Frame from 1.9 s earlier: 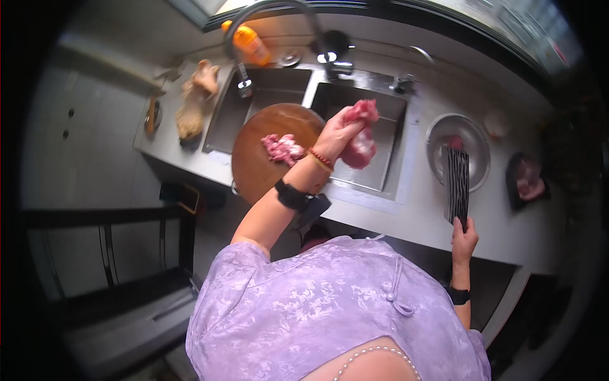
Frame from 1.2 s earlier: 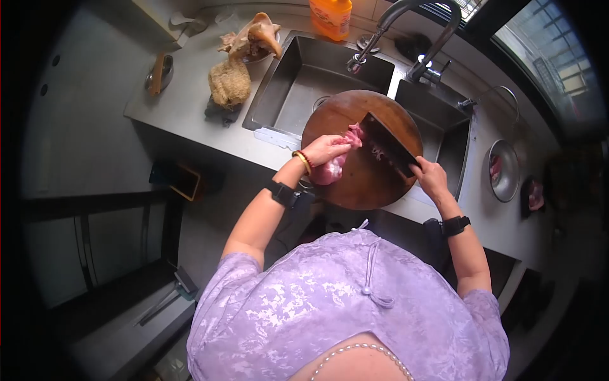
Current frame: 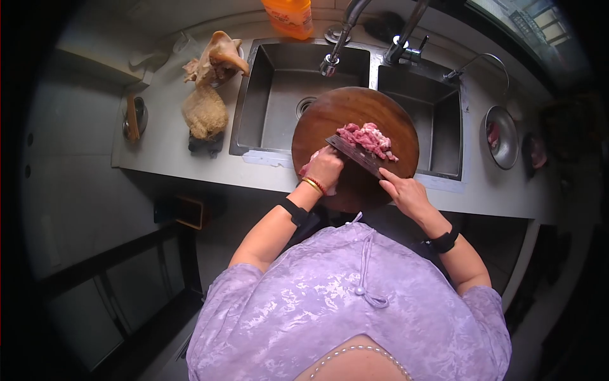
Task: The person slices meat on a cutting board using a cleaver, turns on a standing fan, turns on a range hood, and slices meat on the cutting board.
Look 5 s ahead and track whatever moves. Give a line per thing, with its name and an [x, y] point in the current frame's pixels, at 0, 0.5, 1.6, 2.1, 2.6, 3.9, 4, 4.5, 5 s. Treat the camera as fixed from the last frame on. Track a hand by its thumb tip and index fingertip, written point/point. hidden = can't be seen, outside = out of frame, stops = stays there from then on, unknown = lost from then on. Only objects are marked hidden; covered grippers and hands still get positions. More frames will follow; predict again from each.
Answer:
meat cleaver: [355, 155] [362, 156] [333, 143] [347, 148] [362, 158] [351, 148] [363, 144] [331, 138] [363, 158]
left hand: [340, 163]/[344, 156] [343, 160]/[346, 156] [334, 166]/[333, 167] [342, 160]/[346, 154] [341, 159]/[349, 152] [339, 158]/[344, 154] [342, 156]/[348, 150] [335, 162]/[341, 153] [340, 156]/[346, 149]
right hand: [383, 181]/[382, 171] [386, 179]/[388, 170] [361, 167]/[367, 158] [373, 171]/[376, 167] [391, 179]/[389, 176] [376, 166]/[378, 165] [388, 165]/[388, 165] [359, 158]/[364, 159] [390, 172]/[388, 176]

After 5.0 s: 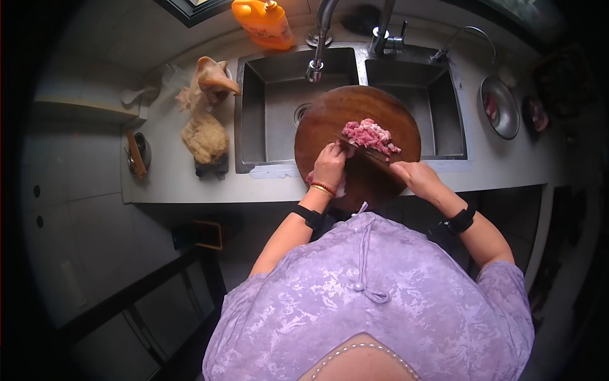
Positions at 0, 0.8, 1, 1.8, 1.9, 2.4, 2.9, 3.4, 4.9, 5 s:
meat cleaver: [364, 155] [342, 144] [353, 148] [368, 148] [367, 147] [356, 141] [357, 155] [358, 146] [369, 153] [368, 146]
right hand: [393, 165]/[392, 168] [370, 163]/[376, 163] [379, 164]/[383, 163] [395, 164]/[396, 166] [396, 164]/[397, 166] [384, 156]/[387, 164] [383, 169]/[387, 171] [388, 164]/[390, 166] [399, 168]/[401, 172] [397, 165]/[398, 169]

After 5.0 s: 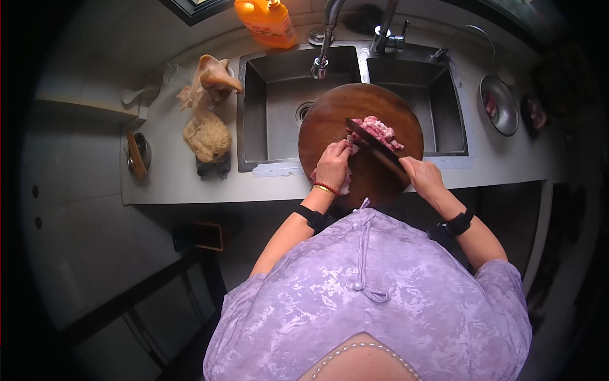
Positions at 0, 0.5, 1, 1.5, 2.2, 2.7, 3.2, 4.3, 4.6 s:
meat cleaver: [373, 143] [348, 141] [365, 154] [378, 145] [393, 154] [386, 151] [373, 141] stops
small scrap of pork: hidden hidden hidden hidden [355, 123] [342, 131] stops
left hand: [346, 156]/[349, 149] [346, 160]/[352, 150] [345, 158]/[351, 150] [346, 156]/[350, 148] [358, 129]/[354, 126] [342, 133]/[331, 135] [338, 128]/[333, 129] [322, 127]/[322, 127] [337, 128]/[333, 130]
right hand: [402, 161]/[402, 165] [374, 161]/[383, 161] [394, 175]/[403, 175] [402, 166]/[409, 172] [416, 177]/[422, 183] [412, 174]/[418, 181] [398, 157]/[402, 166] stops

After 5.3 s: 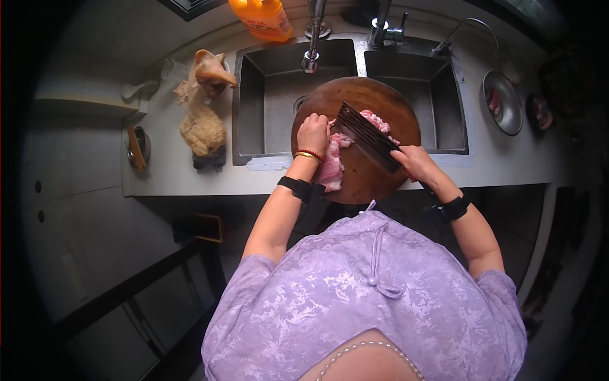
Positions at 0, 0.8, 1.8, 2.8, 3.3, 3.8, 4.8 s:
meat cleaver: [367, 135] [355, 131] [346, 127] [359, 126] stops
small scrap of pork: [331, 124] [325, 133] [321, 133] [325, 127] [328, 132] [330, 137] [323, 131]
left hand: [330, 123]/[324, 125] [321, 130]/[318, 131] [320, 133]/[317, 132] [324, 128]/[321, 127] [325, 127]/[323, 126] [325, 132]/[323, 131] [322, 139]/[320, 137]
right hand: [393, 152]/[398, 164] [385, 143]/[390, 148] [381, 135]/[390, 136] [388, 139]/[399, 148] [390, 138]/[401, 148] [388, 141]/[398, 141] [392, 141]/[398, 143]

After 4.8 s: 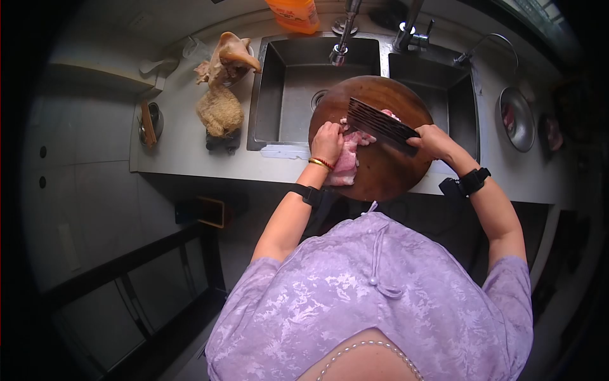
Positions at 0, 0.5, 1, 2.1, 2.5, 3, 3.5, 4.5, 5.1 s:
meat cleaver: [381, 126] [381, 126] [380, 126] [369, 124] [397, 131] [394, 145] [366, 131] [390, 133] [389, 136]
small scrap of pork: [343, 125] [344, 123] [344, 124] [342, 131] [331, 134] hidden hidden hidden hidden
left hand: [340, 132]/[339, 130] [343, 129]/[341, 125] [342, 131]/[339, 129] [341, 129]/[338, 126] [326, 134]/[324, 134] [290, 112]/[287, 100] [289, 113]/[283, 100] [314, 97]/[313, 96] [356, 147]/[366, 138]
right hand: [410, 142]/[416, 145] [410, 142]/[415, 142] [411, 141]/[414, 142] [403, 140]/[409, 137] [427, 152]/[430, 156] [423, 166]/[430, 170] [399, 147]/[404, 145] [416, 162]/[422, 162] [417, 161]/[423, 161]

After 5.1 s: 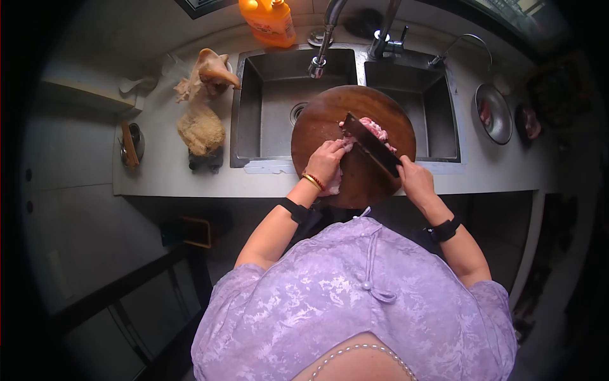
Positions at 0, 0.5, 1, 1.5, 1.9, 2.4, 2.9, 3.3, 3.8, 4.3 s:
meat cleaver: [370, 143] [353, 139] [357, 148] [360, 154] [367, 145] [353, 145] [339, 160] [337, 152] [320, 158] hidden
slab of raw pork: [329, 174] [326, 176] [325, 176] [324, 176] [325, 176] [325, 177] [315, 178] [293, 186] stops
left hand: [339, 157]/[348, 147] [340, 159]/[350, 148] [338, 162]/[345, 150] [338, 160]/[347, 145] [337, 162]/[348, 148] [334, 159]/[341, 147] [326, 173]/[326, 174] [270, 182]/[271, 177] [255, 240]/[255, 236] [229, 291]/[228, 286]
right hand: [399, 165]/[405, 164] [386, 162]/[385, 160] [389, 173]/[389, 170] [396, 178]/[395, 174] [398, 172]/[401, 169] [389, 167]/[387, 164] [361, 188]/[365, 172] [341, 172]/[343, 163] [304, 173]/[304, 163] [258, 200]/[258, 191]

